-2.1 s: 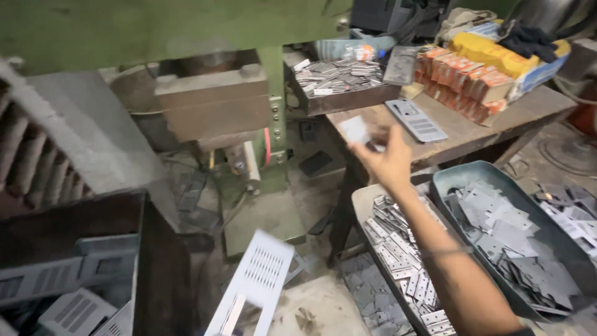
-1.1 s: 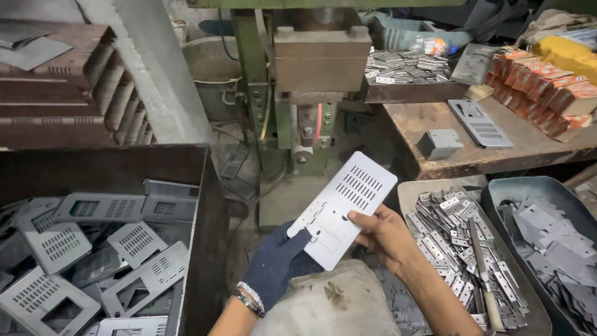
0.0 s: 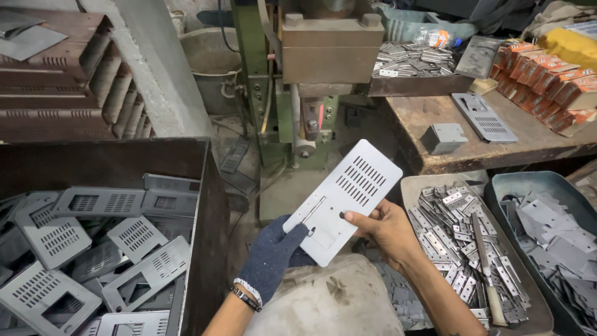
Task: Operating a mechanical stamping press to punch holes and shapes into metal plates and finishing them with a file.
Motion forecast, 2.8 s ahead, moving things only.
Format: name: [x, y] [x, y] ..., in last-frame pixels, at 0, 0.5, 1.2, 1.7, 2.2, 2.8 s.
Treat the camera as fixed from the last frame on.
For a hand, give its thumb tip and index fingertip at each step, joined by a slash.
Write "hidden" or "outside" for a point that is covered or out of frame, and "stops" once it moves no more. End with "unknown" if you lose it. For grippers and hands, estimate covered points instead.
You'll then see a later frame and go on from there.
grey vented metal panel: [343, 202] [343, 201] [345, 196] [355, 165] [323, 127] [319, 135]
small square metal plate: [329, 219] [329, 218] [331, 214] [342, 183] [323, 133] [322, 136]
left hand: [303, 228]/[309, 223] [302, 228]/[307, 222] [306, 226]/[312, 221] [319, 196]/[324, 188] [302, 144]/[305, 140] [306, 155]/[298, 138]
right hand: [348, 215]/[350, 205] [350, 213]/[350, 204] [352, 210]/[352, 199] [365, 175]/[364, 165] [338, 115]/[332, 109] [339, 117]/[332, 106]

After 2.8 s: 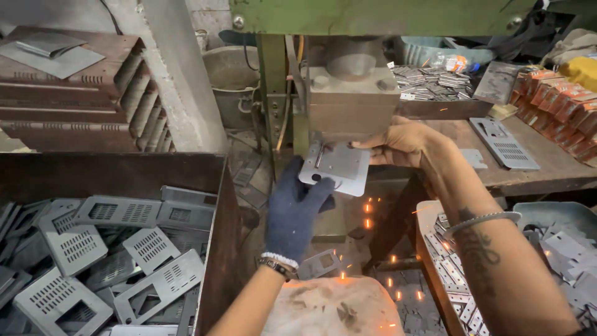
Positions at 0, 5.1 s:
grey vented metal panel: [160, 288] [207, 208]
left hand: [326, 182]/[317, 164] [219, 222]/[221, 199]

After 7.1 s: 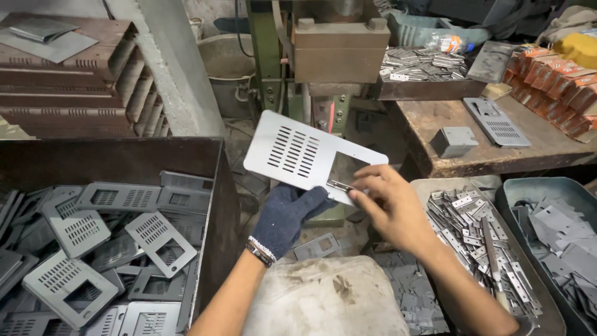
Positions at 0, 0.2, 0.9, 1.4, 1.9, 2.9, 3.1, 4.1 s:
grey vented metal panel: [315, 158] [308, 158] [311, 158] [306, 156] [303, 152] [292, 110] [294, 110] [303, 112]
small steel hinge: [342, 187] [338, 177] [343, 173] [339, 169] [337, 164] [329, 121] [334, 122] [337, 122]
left hand: [317, 190]/[318, 178] [311, 184]/[313, 170] [305, 178]/[309, 171] [301, 176]/[302, 166] [299, 175]/[300, 165] [287, 119]/[288, 119] [278, 119]/[279, 118] [273, 118]/[274, 120]
right hand: [354, 195]/[356, 188] [370, 184]/[375, 180] [374, 184]/[367, 180] [371, 178]/[365, 175] [368, 171]/[363, 169] [353, 118]/[350, 119] [359, 119]/[357, 121] [371, 122]/[370, 125]

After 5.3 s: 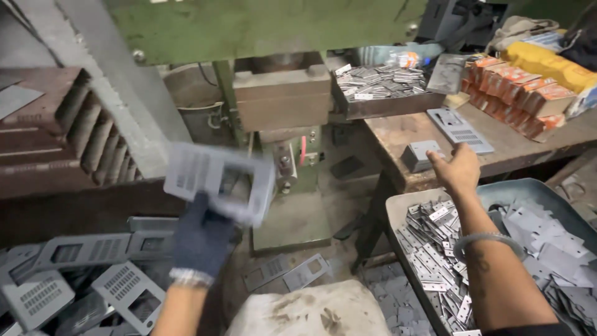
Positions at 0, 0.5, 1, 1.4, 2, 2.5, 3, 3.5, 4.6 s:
grey vented metal panel: [220, 182] [249, 236] [279, 291] [318, 211] [331, 225] [326, 221] [326, 219] [329, 215] [307, 159]
small steel hinge: [230, 205] [245, 258] [260, 314] [298, 228] [308, 240] [302, 235] [302, 235] [305, 232] [287, 169]
small square metal plate: [424, 149] [424, 146] [386, 149] [315, 232] [324, 245] [320, 242] [320, 241] [322, 239] [309, 172]
right hand: [430, 152]/[455, 150] [413, 157]/[444, 145] [386, 164]/[405, 145] [319, 258]/[327, 212] [346, 229]/[345, 218] [342, 228]/[340, 218] [342, 228]/[340, 217] [346, 226]/[345, 212] [328, 155]/[328, 154]

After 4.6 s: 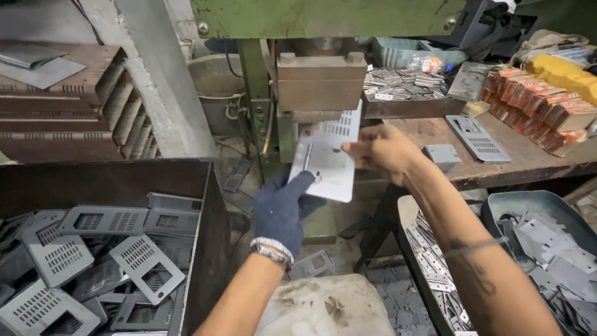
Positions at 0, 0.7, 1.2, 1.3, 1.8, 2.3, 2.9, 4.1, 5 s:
grey vented metal panel: [326, 149] [318, 157] [322, 156] [322, 156] [322, 153] [317, 144] [318, 147] [317, 147] [393, 193]
small steel hinge: [306, 157] [299, 156] [302, 154] [302, 154] [303, 153] [297, 143] [299, 144] hidden hidden
small square metal plate: [327, 161] [321, 156] [324, 155] [324, 155] [323, 153] [320, 144] [321, 144] [319, 143] [391, 214]
left hand: [305, 175]/[306, 167] [305, 171]/[305, 162] [313, 180]/[305, 158] [312, 181]/[304, 158] [312, 182]/[303, 157] [307, 170]/[299, 149] [307, 168]/[301, 149] [308, 161]/[301, 145] [324, 238]/[318, 211]
right hand: [346, 147]/[345, 148] [338, 136]/[335, 132] [338, 132]/[335, 128] [340, 131]/[337, 127] [340, 135]/[338, 136] [335, 127]/[342, 127] [337, 125]/[336, 121] [342, 120]/[332, 118] [422, 197]/[416, 192]

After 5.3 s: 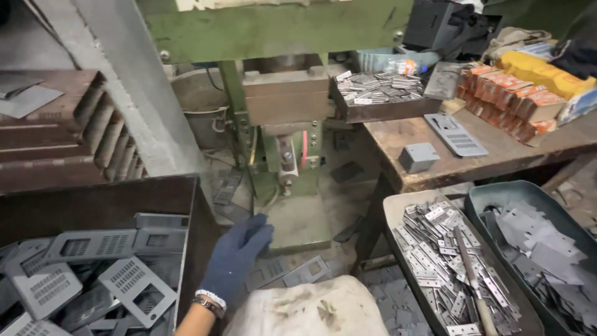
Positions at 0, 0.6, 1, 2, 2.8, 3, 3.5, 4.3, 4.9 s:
grey vented metal panel: [369, 194] [367, 201] [334, 215] [330, 213] [521, 173] hidden hidden hidden hidden
small square metal plate: [354, 216] [318, 221] [293, 225] hidden hidden hidden hidden hidden hidden
hand file with pale handle: [471, 278] [471, 278] [471, 278] [471, 278] [471, 278] [471, 278] [465, 271] [282, 162] [274, 155]
left hand: [267, 233]/[265, 221] [364, 244]/[348, 202] [279, 211]/[279, 202] [291, 211]/[287, 207] [273, 275]/[272, 257] [240, 275]/[241, 255] [254, 293]/[253, 281] [238, 136]/[253, 148] [255, 127]/[255, 121]
right hand: [513, 222]/[510, 204] [375, 226]/[376, 224] [354, 227]/[354, 219] [332, 212]/[333, 203] [511, 203]/[507, 201] [536, 231]/[538, 229] [472, 304]/[483, 296] [315, 190]/[310, 172] [291, 177]/[285, 166]

